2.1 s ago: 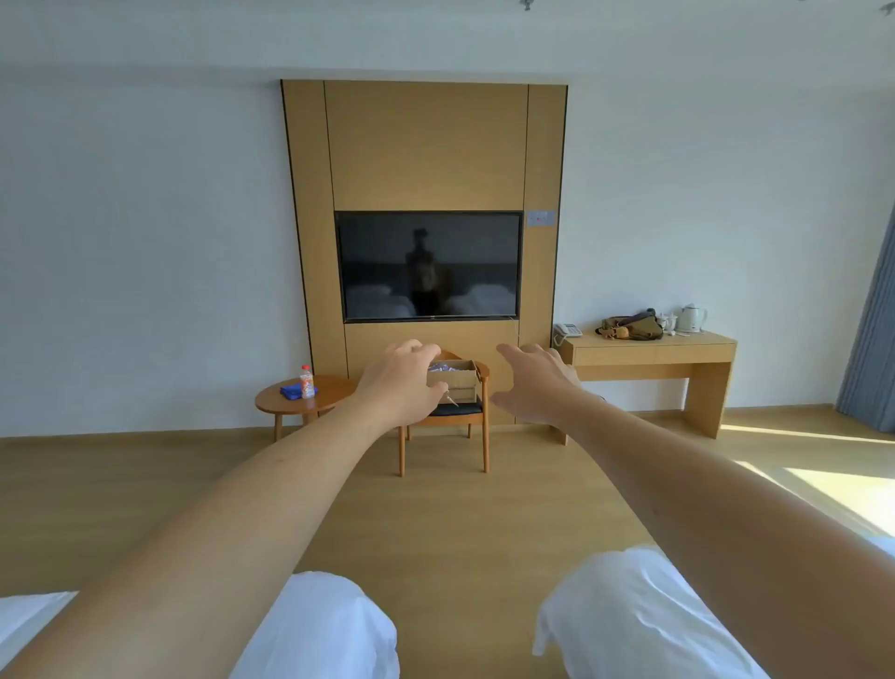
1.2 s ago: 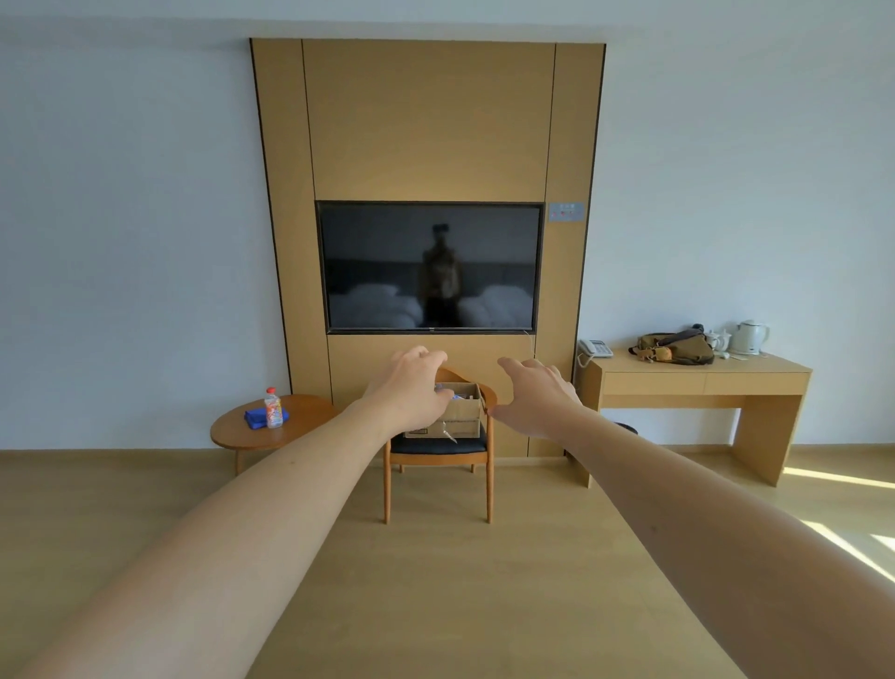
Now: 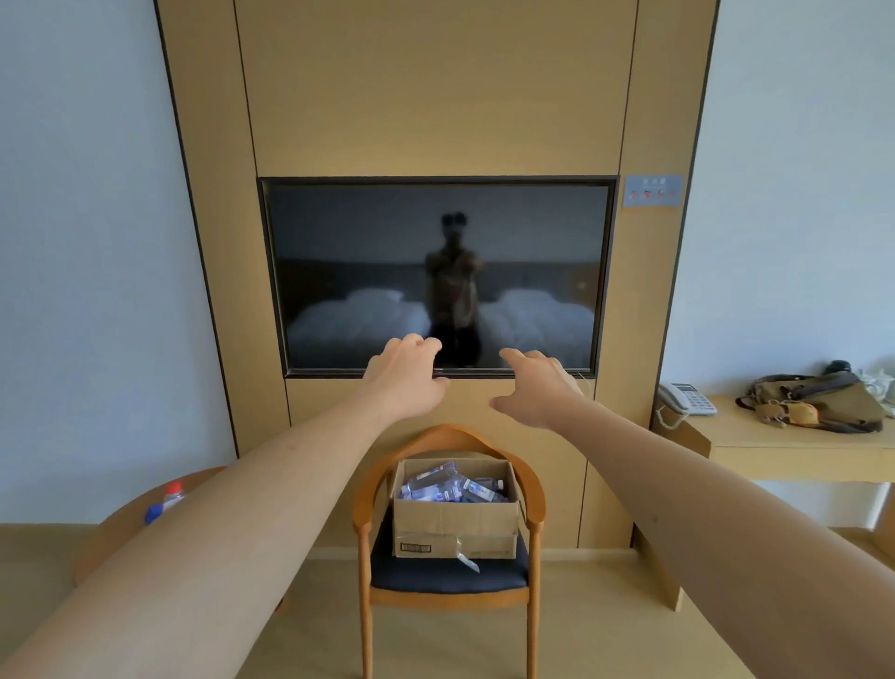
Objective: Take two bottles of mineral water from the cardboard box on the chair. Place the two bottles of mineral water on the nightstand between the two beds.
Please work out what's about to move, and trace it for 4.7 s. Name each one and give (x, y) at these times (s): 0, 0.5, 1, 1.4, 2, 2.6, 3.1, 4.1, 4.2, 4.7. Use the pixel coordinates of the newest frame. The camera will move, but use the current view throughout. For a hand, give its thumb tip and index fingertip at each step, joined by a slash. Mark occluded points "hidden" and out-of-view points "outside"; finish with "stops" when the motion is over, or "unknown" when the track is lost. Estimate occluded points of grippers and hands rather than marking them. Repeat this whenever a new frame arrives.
clear water bottle with white cap: hidden (432, 497) (432, 497) (432, 497) (432, 497) (432, 497) (430, 496) (457, 391) (462, 382) (501, 348)
clear water bottle with white cap: (480, 491) (480, 491) (480, 491) (480, 491) (480, 491) (480, 491) (480, 493) (489, 407) (493, 394) (531, 360)
left hand: (445, 376)/(438, 345) (443, 343)/(439, 329) (439, 320)/(437, 310) (456, 332)/(453, 323) (457, 399)/(454, 395) (451, 475)/(442, 479) (434, 504)/(442, 490) (473, 378)/(466, 393) (479, 371)/(472, 382) (522, 331)/(521, 342)
right hand: (490, 398)/(502, 349) (469, 358)/(477, 329) (468, 332)/(477, 313) (477, 342)/(482, 326) (475, 407)/(479, 399) (467, 478)/(471, 478) (477, 501)/(475, 487) (479, 404)/(492, 398) (485, 387)/(496, 387) (521, 342)/(536, 349)

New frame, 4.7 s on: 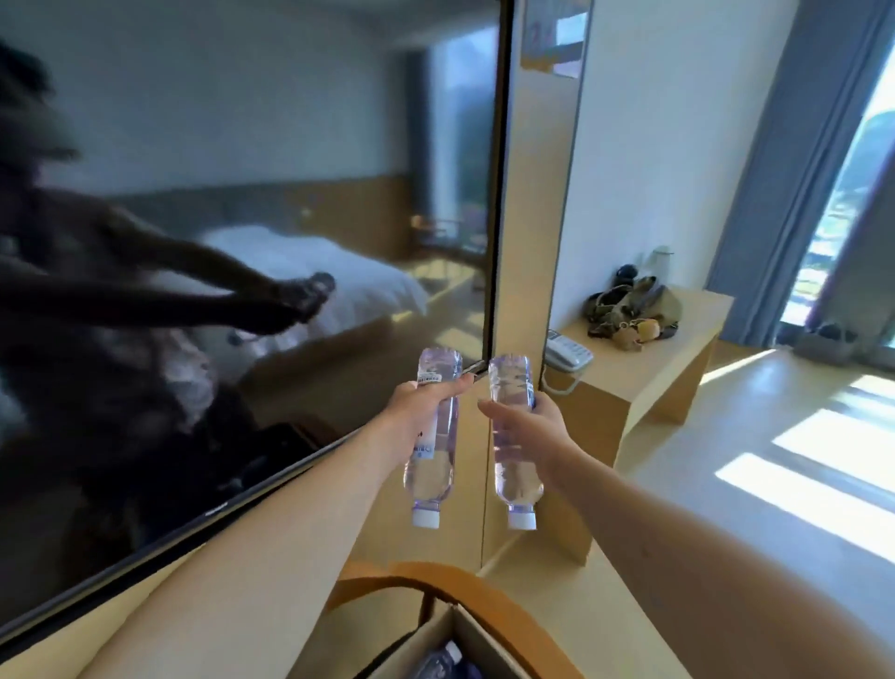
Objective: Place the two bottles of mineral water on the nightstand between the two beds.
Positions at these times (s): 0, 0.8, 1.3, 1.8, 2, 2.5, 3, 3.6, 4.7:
clear water bottle with white cap: (434, 435) outside hidden hidden hidden hidden hidden hidden hidden

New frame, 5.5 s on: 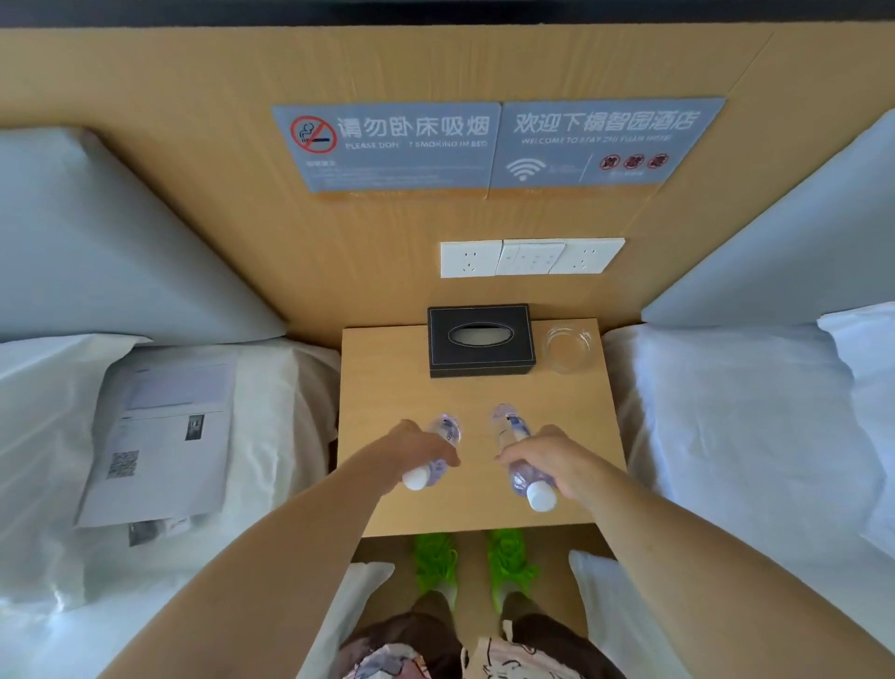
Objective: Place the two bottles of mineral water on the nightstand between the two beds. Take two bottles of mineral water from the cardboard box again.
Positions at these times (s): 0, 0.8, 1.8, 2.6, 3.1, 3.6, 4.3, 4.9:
clear water bottle with white cap: (434, 451) (455, 394) (456, 377) (457, 375) (454, 385) (454, 385) hidden hidden
clear water bottle with white cap: (522, 456) (508, 399) (491, 376) (490, 374) (490, 386) (490, 386) hidden hidden
left hand: (455, 462)/(430, 449) (446, 408)/(453, 375) (454, 384)/(463, 364) (459, 382)/(459, 347) (502, 279)/(491, 243) outside unknown
right hand: (494, 464)/(519, 449) (515, 427)/(512, 387) (496, 394)/(488, 353) (486, 396)/(489, 347) (507, 318)/(534, 254) outside unknown

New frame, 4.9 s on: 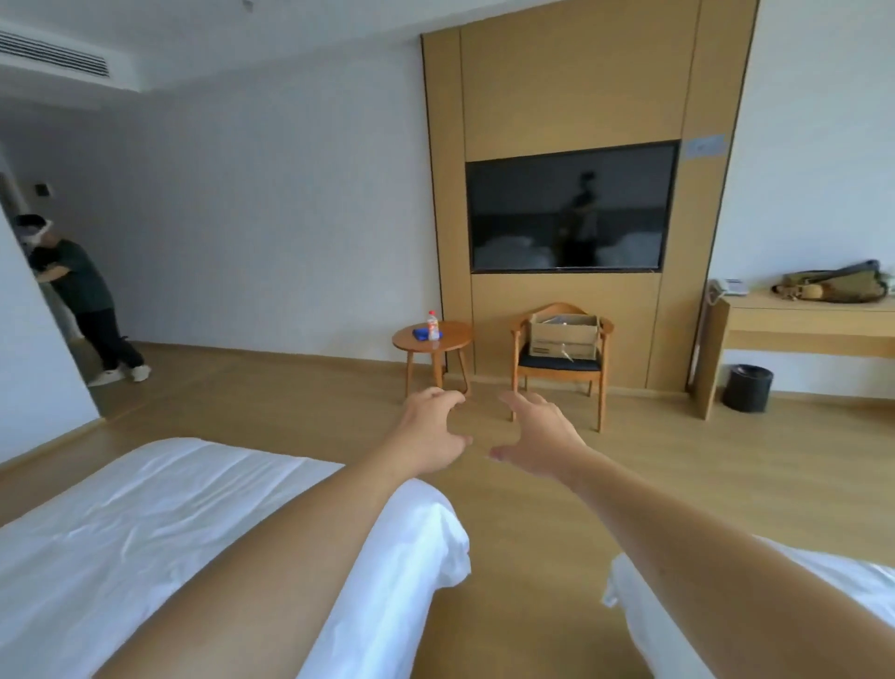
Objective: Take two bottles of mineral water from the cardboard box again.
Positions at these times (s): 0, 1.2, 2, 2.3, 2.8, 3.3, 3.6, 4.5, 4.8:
left hand: (471, 434)/(461, 396) (531, 314)/(531, 300) (550, 285)/(551, 279) (553, 278)/(553, 272) (564, 282)/(563, 279) (558, 300)/(556, 299) (553, 312)/(552, 313) (549, 330)/(553, 329) (550, 330)/(553, 329)
right hand: (486, 454)/(500, 390) (545, 323)/(558, 302) (557, 292)/(565, 281) (559, 286)/(569, 277) (576, 288)/(581, 282) (570, 308)/(574, 305) (567, 320)/(570, 320) (573, 337)/(571, 339) (573, 336)/(574, 337)

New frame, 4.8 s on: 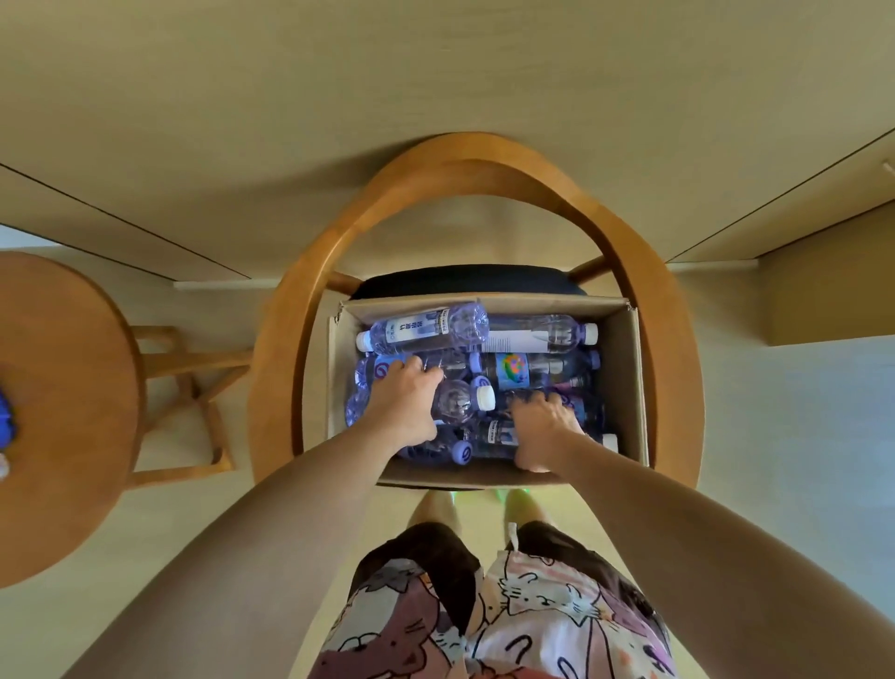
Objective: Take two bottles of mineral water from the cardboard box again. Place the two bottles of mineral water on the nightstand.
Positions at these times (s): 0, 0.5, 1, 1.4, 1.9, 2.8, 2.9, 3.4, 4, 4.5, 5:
clear water bottle with white cap: (431, 402) (438, 385) (537, 271) outside hidden hidden hidden hidden hidden hidden hidden
clear water bottle with white cap: (543, 438) (557, 409) (671, 339) outside hidden hidden hidden hidden hidden hidden hidden
left hand: (426, 430)/(435, 378) (447, 417)/(440, 384) (615, 286)/(593, 235) outside unknown
right hand: (523, 452)/(521, 408) (534, 423)/(543, 389) (648, 319)/(654, 297) outside unknown

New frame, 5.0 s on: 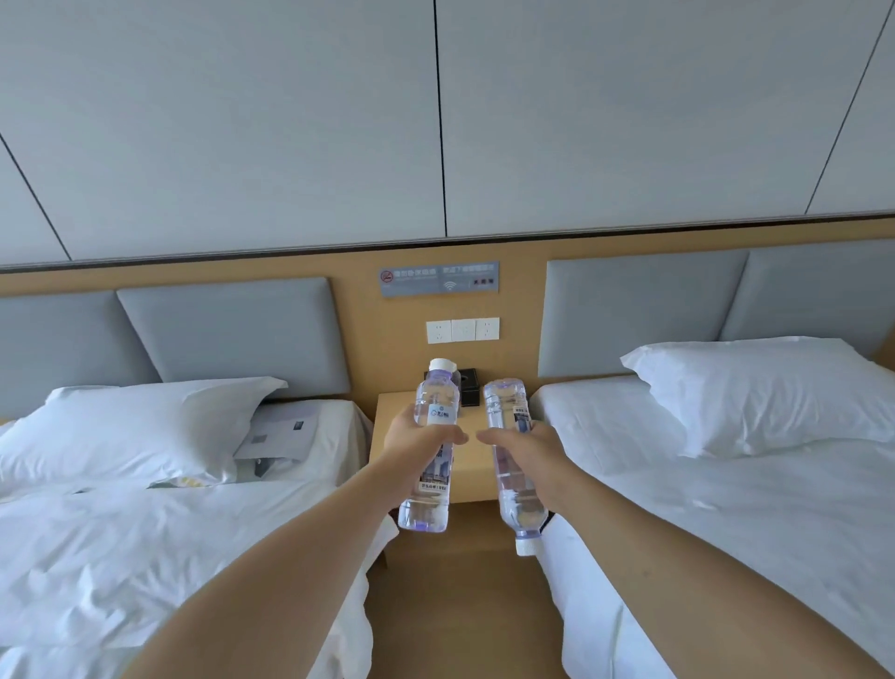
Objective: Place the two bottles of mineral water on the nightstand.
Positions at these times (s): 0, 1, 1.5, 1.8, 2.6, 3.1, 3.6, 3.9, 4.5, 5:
clear water bottle with white cap: (431, 447) (430, 352) (433, 380) (438, 387) stops
clear water bottle with white cap: (515, 465) (479, 390) (486, 415) (487, 413) (472, 392) stops
left hand: (468, 439)/(444, 417) (445, 331)/(439, 341) (441, 380)/(433, 376) (442, 394)/(439, 384) (444, 399)/(447, 384) (450, 394)/(448, 383) (443, 393)/(446, 381) (445, 391)/(445, 379) (438, 340)/(430, 335) (470, 271)/(468, 261)
right hand: (474, 431)/(498, 432) (455, 364)/(465, 369) (464, 392)/(474, 400) (471, 394)/(483, 398) (476, 378)/(470, 370) (467, 374)/(466, 368) (469, 378)/(481, 364) (472, 385)/(485, 370) (470, 349)/(474, 333) (489, 287)/(498, 269)

